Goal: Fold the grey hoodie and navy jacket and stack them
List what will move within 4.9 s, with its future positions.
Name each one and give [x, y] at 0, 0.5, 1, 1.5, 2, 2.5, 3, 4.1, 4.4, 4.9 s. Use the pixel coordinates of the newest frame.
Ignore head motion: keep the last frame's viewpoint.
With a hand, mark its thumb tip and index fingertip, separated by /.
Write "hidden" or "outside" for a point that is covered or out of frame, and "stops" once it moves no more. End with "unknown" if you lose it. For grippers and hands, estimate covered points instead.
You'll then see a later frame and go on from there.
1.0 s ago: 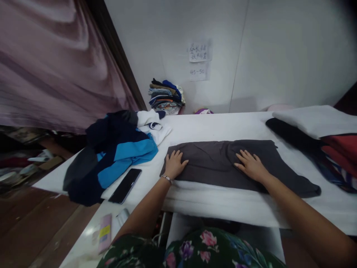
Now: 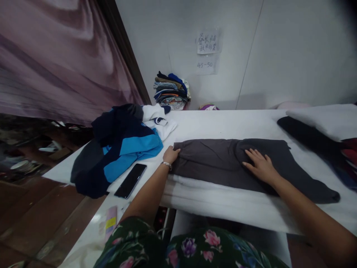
grey two-tone hoodie: [240, 164] [243, 163] [241, 162] [242, 162] [237, 160] [237, 160] [237, 160] [240, 159] [237, 160] [249, 166]
left hand: [180, 149]/[175, 149] [179, 146]/[173, 145] [193, 143]/[192, 143] [187, 141]/[187, 140] [199, 151]/[195, 145] [198, 150]/[194, 143] [197, 150]/[194, 143] [197, 150]/[195, 144] [197, 152]/[195, 147] [182, 149]/[176, 146]
right hand: [244, 161]/[244, 151] [218, 162]/[218, 153] [219, 162]/[219, 153] [219, 162]/[219, 153] [218, 162]/[218, 153] [216, 193]/[214, 175] [267, 185]/[267, 172] [308, 170]/[315, 167] [309, 174]/[320, 173] [225, 166]/[222, 155]

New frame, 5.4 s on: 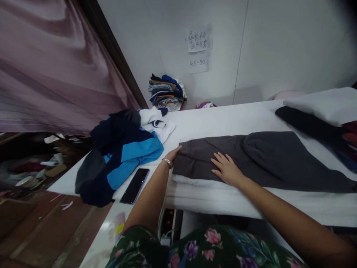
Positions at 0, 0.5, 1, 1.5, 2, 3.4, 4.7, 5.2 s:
grey two-tone hoodie: [248, 159] [255, 160] [274, 159] [266, 159] [270, 156] [261, 156] [282, 158] [284, 159]
left hand: [183, 146]/[185, 150] [194, 143]/[189, 138] [248, 146]/[238, 132] [233, 141]/[232, 132] [235, 159]/[231, 146] [238, 153]/[237, 156] [260, 162]/[256, 148] [262, 167]/[259, 152]
right hand: [212, 171]/[210, 160] [214, 164]/[212, 154] [255, 145]/[242, 145] [257, 147]/[239, 150] [236, 154]/[233, 148] [244, 152]/[238, 155] [316, 150]/[315, 143] [274, 133]/[278, 115]

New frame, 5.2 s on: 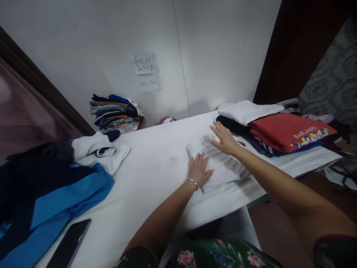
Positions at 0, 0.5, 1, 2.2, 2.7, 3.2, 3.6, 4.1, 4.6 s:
grey two-tone hoodie: [223, 160] [223, 160] [221, 160] [187, 160] stops
left hand: [212, 170]/[208, 158] [211, 172]/[209, 159] [202, 157]/[197, 156] [177, 187]/[177, 176] [170, 187]/[179, 175] [174, 188]/[175, 174] [187, 161]/[183, 152] [188, 163]/[184, 154] [176, 150]/[175, 148]
right hand: [211, 140]/[210, 126] [208, 143]/[209, 139] unknown

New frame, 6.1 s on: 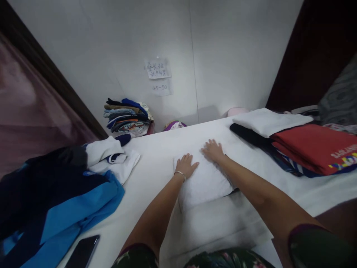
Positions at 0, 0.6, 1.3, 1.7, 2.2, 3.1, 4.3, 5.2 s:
grey two-tone hoodie: [204, 176] [204, 176] [206, 172] [205, 180] [205, 183] [205, 183] [207, 182] [217, 188]
left hand: [197, 163]/[192, 156] [195, 162]/[191, 155] [186, 179]/[176, 175] [184, 189]/[177, 183] [200, 192]/[196, 178] [197, 170]/[191, 162] unknown
right hand: [202, 151]/[205, 146] [218, 159]/[218, 153] [233, 175]/[234, 163] [235, 186]/[233, 172] [213, 199]/[210, 182] [200, 160]/[201, 153] [230, 176]/[233, 164] [232, 171]/[233, 159]

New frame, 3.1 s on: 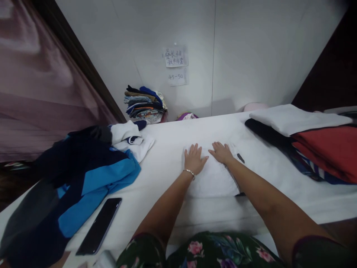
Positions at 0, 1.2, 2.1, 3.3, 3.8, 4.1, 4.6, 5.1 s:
grey two-tone hoodie: [212, 171] [215, 170] [224, 175] [223, 175] [223, 174] [224, 172] [225, 177] [217, 176]
right hand: [209, 150]/[211, 144] [239, 169]/[243, 158] [242, 165]/[243, 153] [236, 159]/[236, 152] [267, 178]/[266, 170] [272, 198]/[267, 192] [251, 185]/[232, 178] [236, 183]/[231, 176]

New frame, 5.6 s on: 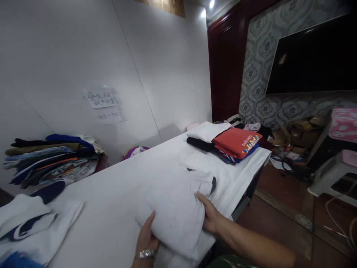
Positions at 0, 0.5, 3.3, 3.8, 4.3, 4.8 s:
grey two-tone hoodie: [176, 206] [174, 211] [185, 196] [185, 196] [185, 196] [183, 194]
left hand: [158, 214]/[156, 207] [146, 212]/[146, 204] [154, 189]/[145, 186] [171, 183]/[166, 178] [169, 184]/[165, 179] [162, 204]/[158, 202]
right hand: [197, 195]/[187, 199] [196, 195]/[189, 192] [194, 185]/[193, 176] [175, 173]/[175, 166] [182, 174]/[182, 171] [217, 192]/[216, 188]

